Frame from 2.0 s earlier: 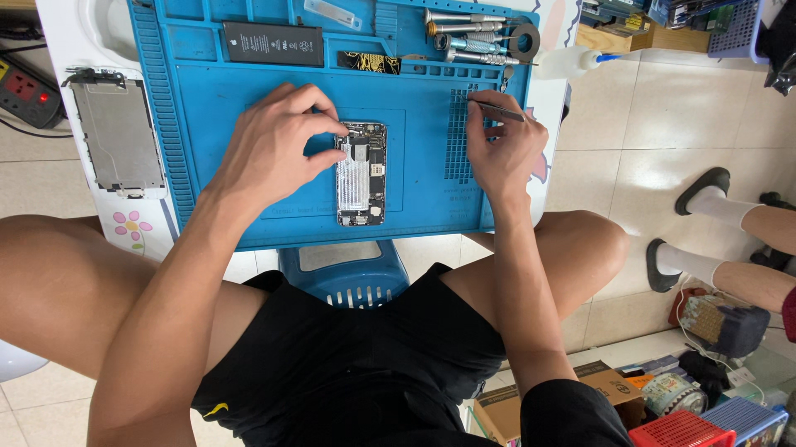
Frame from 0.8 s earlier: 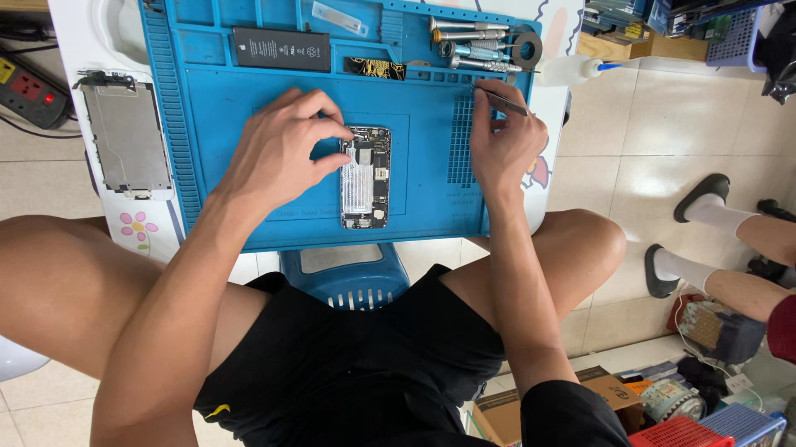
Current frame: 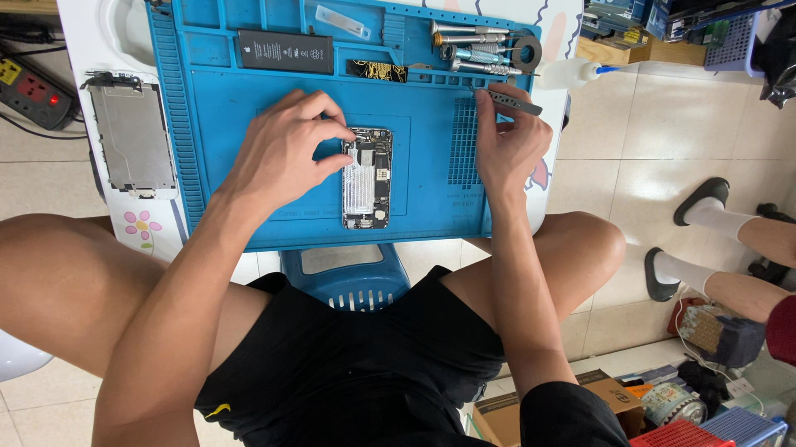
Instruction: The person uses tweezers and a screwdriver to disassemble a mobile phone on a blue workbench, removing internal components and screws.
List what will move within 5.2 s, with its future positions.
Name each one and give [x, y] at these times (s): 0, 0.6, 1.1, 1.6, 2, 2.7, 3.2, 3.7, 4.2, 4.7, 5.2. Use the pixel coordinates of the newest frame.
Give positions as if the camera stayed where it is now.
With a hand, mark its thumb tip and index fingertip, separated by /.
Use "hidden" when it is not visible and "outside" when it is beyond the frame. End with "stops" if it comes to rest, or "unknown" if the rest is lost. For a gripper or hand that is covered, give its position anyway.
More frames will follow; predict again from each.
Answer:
metal tweezers: [511, 101] [516, 99] [514, 100] [524, 99] [468, 133] [420, 145] stops
blue-handled precision screwdriver: [480, 56] [480, 56] [480, 56] [480, 56] [480, 56] [480, 56] [480, 56] [471, 61] [484, 65] [488, 67] [464, 112]
right hand: [479, 93]/[487, 91] [490, 86]/[489, 89] [487, 85]/[487, 86] [495, 85]/[497, 83] [440, 119]/[448, 115] [411, 165]/[418, 145] [526, 90]/[517, 82] [476, 67]/[477, 50] [511, 89]/[508, 71] [515, 98]/[510, 87] [469, 113]/[476, 91]

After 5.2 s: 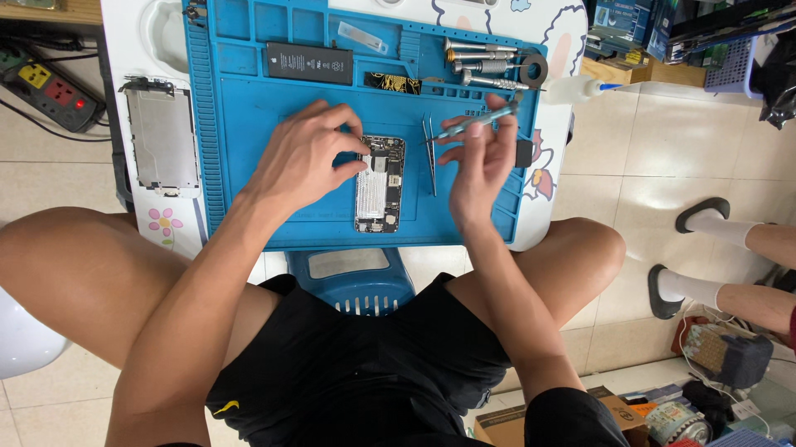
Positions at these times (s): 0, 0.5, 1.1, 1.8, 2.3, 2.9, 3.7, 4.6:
blue-handled precision screwdriver: [473, 123] [434, 158] [411, 138] [394, 138] [392, 139] [393, 138] [391, 141] [384, 139]
right hand: [478, 123]/[485, 103] [416, 165]/[484, 137] [396, 142]/[446, 120] [380, 145]/[409, 117] [380, 144]/[407, 117] [381, 143]/[408, 117] [379, 148]/[403, 123] [371, 148]/[392, 130]

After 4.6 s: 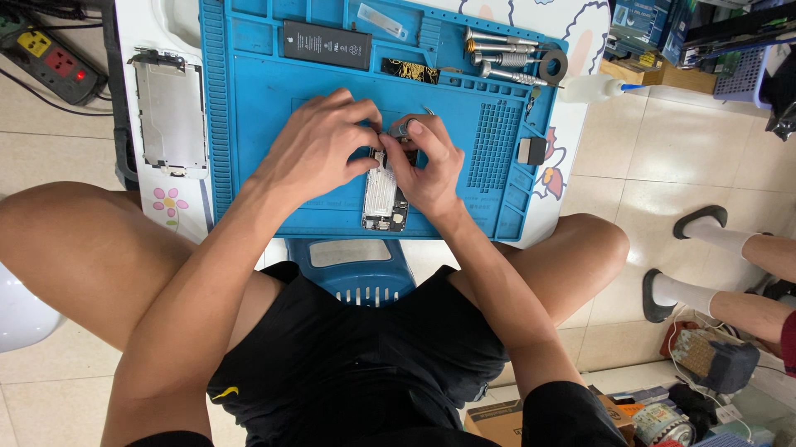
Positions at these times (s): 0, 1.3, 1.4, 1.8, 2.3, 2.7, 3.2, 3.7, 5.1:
left hand: [375, 157]/[372, 153] [372, 157]/[369, 128] stops
right hand: [386, 136]/[412, 118] [395, 134]/[423, 102] [396, 134]/[426, 101] [393, 137]/[423, 105] [390, 135]/[415, 112] [384, 139]/[413, 117] [386, 137]/[409, 112] stops

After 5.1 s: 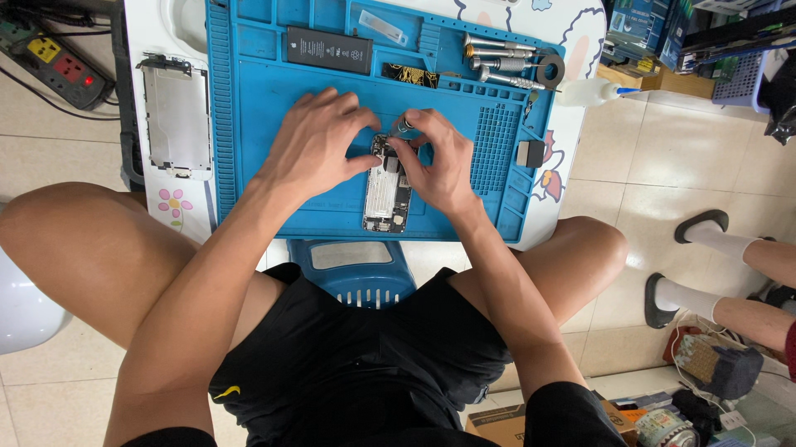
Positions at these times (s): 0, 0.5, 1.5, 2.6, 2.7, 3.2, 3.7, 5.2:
blue-handled precision screwdriver: [400, 125] [399, 124] [398, 127] [400, 127] [402, 126] [399, 127] [415, 121] [371, 92]
left hand: [374, 159]/[371, 132] [374, 160]/[372, 132] [374, 159]/[372, 132] [374, 160]/[371, 131] [374, 160]/[371, 131] [376, 159]/[371, 132] [375, 158]/[371, 131] [385, 107]/[376, 99]
right hand: [393, 138]/[408, 112] [394, 136]/[408, 110] [394, 138]/[404, 109] [395, 139]/[405, 113] [387, 141]/[403, 111] [399, 140]/[412, 108] [403, 138]/[436, 96] [437, 120]/[444, 123]

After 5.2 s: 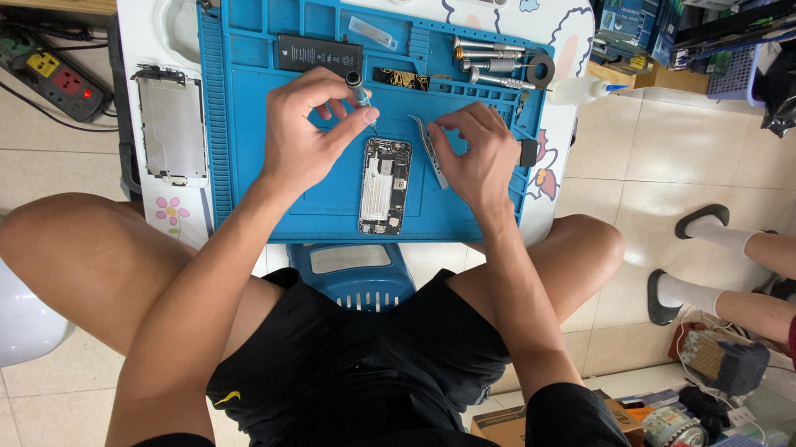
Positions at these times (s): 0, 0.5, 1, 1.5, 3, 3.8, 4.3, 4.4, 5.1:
metal tweezers: [430, 151] [429, 142] [449, 132] [449, 115] [419, 152] stops
blue-handled precision screwdriver: [362, 97] [352, 89] [350, 88] [353, 93] [369, 119] [373, 125] stops
left hand: [377, 111]/[368, 103] [371, 103]/[347, 104] [371, 102]/[348, 104] [375, 104]/[351, 102] [380, 120]/[362, 122] [384, 125]/[367, 125] stops
right hand: [430, 123]/[437, 125] [434, 146]/[439, 148] [448, 130]/[441, 130] [446, 126]/[442, 120] [396, 143]/[401, 142] stops

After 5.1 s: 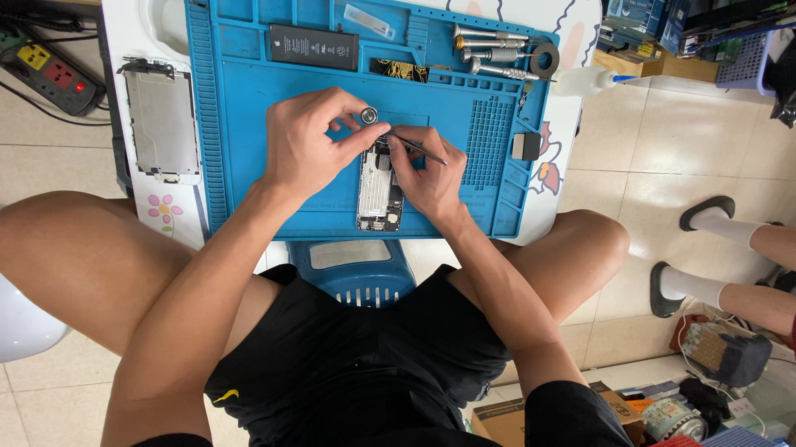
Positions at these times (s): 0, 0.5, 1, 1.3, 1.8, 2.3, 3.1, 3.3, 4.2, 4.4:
blue-handled precision screwdriver: [369, 118] [369, 118] [368, 117] [369, 117] [369, 116] [370, 117] [361, 112] [348, 99] [360, 103] [357, 95]
left hand: [382, 121]/[363, 119] [383, 121]/[364, 119] [382, 119]/[363, 117] [384, 120]/[363, 117] [383, 119]/[363, 117] [383, 120]/[364, 117] [383, 118]/[360, 107] [371, 106]/[350, 95] [378, 111]/[354, 101] [376, 108]/[357, 94]

